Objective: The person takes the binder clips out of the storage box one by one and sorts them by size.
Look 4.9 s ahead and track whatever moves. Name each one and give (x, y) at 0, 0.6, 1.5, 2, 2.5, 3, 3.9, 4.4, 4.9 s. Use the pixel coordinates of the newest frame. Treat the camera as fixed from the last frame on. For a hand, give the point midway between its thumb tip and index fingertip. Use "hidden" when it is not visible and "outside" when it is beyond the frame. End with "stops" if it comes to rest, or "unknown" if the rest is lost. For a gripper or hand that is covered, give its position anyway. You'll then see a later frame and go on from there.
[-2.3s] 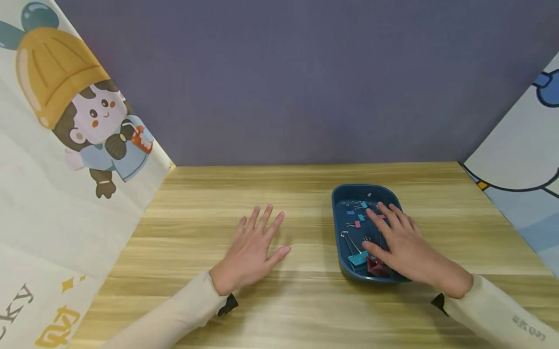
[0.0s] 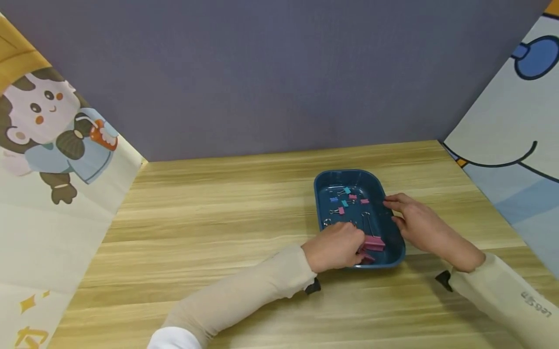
large pink binder clip: (366, 255) (357, 239) (298, 206) (293, 210) (299, 210) stops
left hand: (367, 258) (355, 242) (293, 209) (290, 209) (297, 210) (293, 215) stops

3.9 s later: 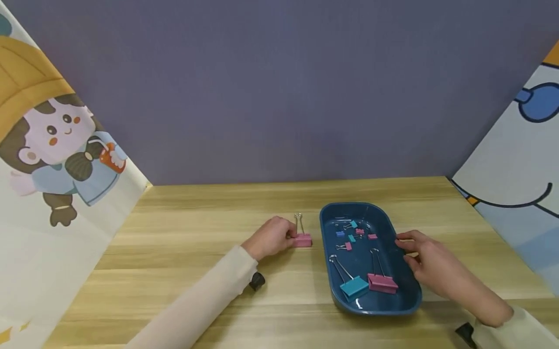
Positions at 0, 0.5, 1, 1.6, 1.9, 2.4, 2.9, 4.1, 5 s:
left hand: (298, 243) (298, 245) (298, 247) (309, 239) (331, 255) (353, 268) (361, 285) (382, 295) (378, 283)

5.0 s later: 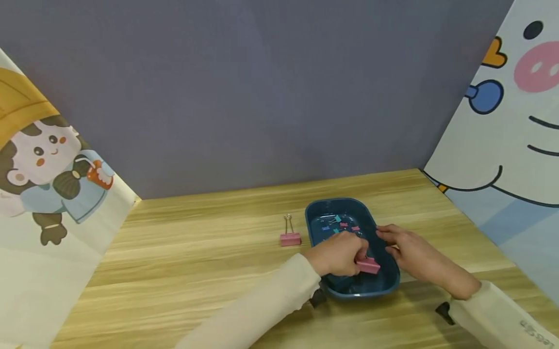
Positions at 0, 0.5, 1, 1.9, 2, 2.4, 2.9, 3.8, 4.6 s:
large pink binder clip: (368, 266) (330, 234) (285, 228) (271, 238) stops
left hand: (361, 268) (327, 240) (282, 235) (269, 242) (269, 243) (271, 244) (287, 241) (326, 262) (350, 279)

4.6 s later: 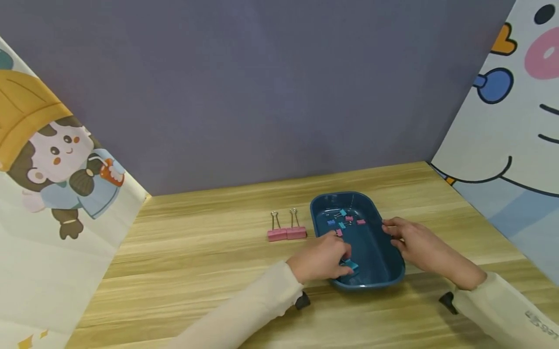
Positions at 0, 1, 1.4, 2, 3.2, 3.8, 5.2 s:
large teal binder clip: (349, 267) (351, 265) (352, 265) (354, 249) (274, 222) (255, 231) (260, 235)
left hand: (354, 272) (351, 270) (350, 269) (357, 253) (278, 226) (258, 234) (261, 239)

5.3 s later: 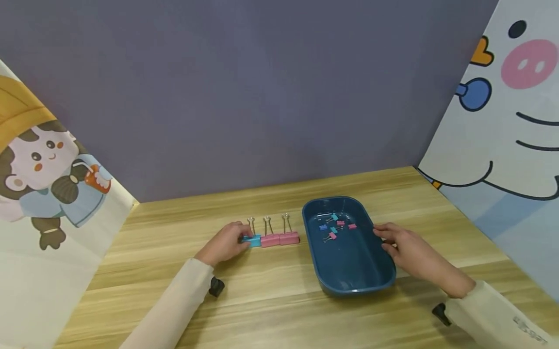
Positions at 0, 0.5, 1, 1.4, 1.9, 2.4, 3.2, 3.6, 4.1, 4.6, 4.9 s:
left hand: (254, 245) (267, 225) (298, 217) (315, 217) (338, 226) (338, 233) (336, 236) (340, 238) (340, 244) stops

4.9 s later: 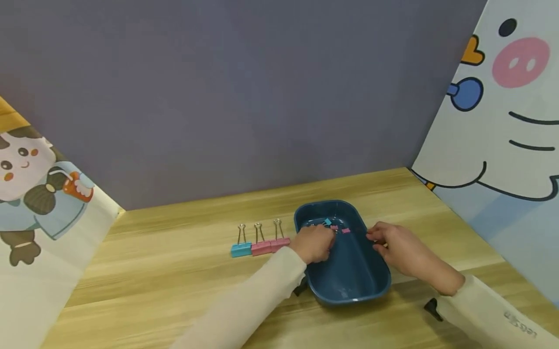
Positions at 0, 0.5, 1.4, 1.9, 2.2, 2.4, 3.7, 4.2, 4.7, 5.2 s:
small pink binder clip: hidden (312, 234) (282, 240) hidden hidden hidden hidden hidden hidden hidden
left hand: (330, 253) (319, 238) (290, 247) (291, 266) (292, 271) (291, 274) (328, 229) (332, 227) (329, 226) (339, 216)

